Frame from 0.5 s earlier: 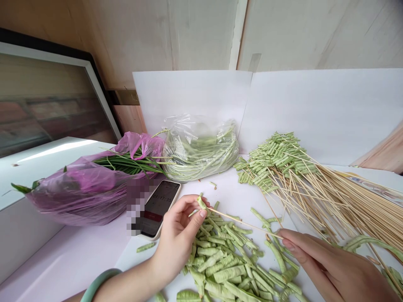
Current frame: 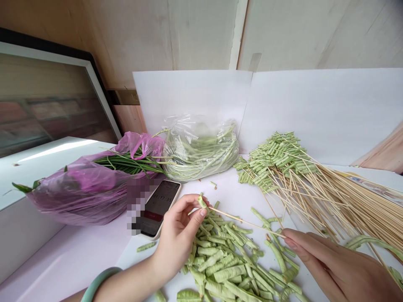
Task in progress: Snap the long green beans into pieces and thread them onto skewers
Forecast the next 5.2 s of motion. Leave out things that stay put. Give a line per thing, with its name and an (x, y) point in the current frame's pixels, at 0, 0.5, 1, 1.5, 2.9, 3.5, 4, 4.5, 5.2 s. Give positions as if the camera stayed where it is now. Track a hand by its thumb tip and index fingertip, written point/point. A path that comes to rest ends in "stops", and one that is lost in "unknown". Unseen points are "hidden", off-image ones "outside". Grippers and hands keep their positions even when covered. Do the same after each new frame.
bamboo skewer: (273, 233) (275, 235) (278, 238) (274, 244) (280, 239) (288, 232) (287, 231) (287, 232) (285, 232)
short green bean piece: (202, 202) (204, 205) (211, 215) (211, 218) (244, 221) (252, 215) stops
left hand: (208, 208)/(206, 204) (208, 212)/(209, 206) (214, 221)/(215, 218) (214, 223)/(214, 223) (209, 206)/(216, 212) (220, 240)/(229, 243) (158, 209)/(154, 214) (159, 207)/(156, 211) (160, 173)/(158, 177)
right hand: (300, 250)/(283, 241) (306, 250)/(285, 242) (314, 246)/(288, 241) (309, 253)/(278, 248) (308, 251)/(282, 245) (312, 239)/(290, 238) (310, 239)/(289, 236) (305, 241)/(286, 236) (305, 244)/(284, 238)

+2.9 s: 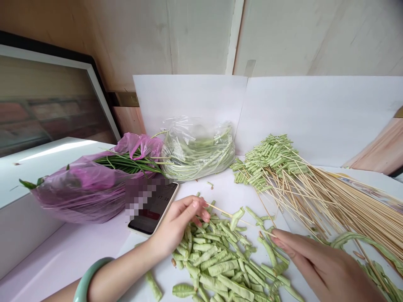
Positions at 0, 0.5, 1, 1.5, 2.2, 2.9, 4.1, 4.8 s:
bamboo skewer: (269, 234) (278, 228) (278, 227) (277, 229) (276, 229) (274, 229) stops
short green bean piece: (237, 218) (245, 213) (245, 210) (245, 212) (243, 213) (243, 214) (240, 216) (240, 216)
left hand: (204, 203)/(210, 210) (214, 236)/(222, 239) (155, 207)/(152, 212) (156, 206)/(153, 209) (157, 172)/(155, 176) (162, 200)/(151, 209) (158, 183)/(165, 179) (158, 185)/(165, 179)
right hand: (294, 244)/(272, 240) (298, 234)/(279, 234) (297, 234)/(279, 232) (293, 236)/(276, 233) (293, 239)/(275, 235) (290, 239)/(275, 237) (285, 239)/(272, 237) (285, 239)/(271, 237)

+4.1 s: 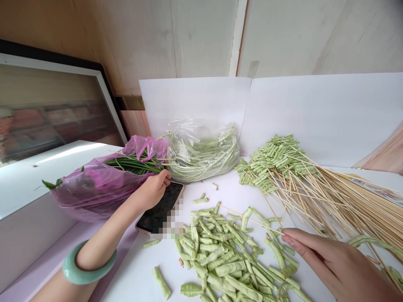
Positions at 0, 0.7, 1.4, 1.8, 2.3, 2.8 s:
short green bean piece: (246, 217) (246, 217) (246, 217) (251, 209) stops
left hand: (164, 183)/(171, 180) (164, 186)/(171, 179) (171, 176)/(171, 181) (215, 242)/(224, 237) (213, 240)/(221, 239) (215, 236)/(221, 234)
right hand: (293, 241)/(279, 239) (293, 241)/(279, 239) (294, 242)/(279, 240) (301, 236)/(284, 233) (299, 237)/(284, 237) (294, 240)/(281, 236)

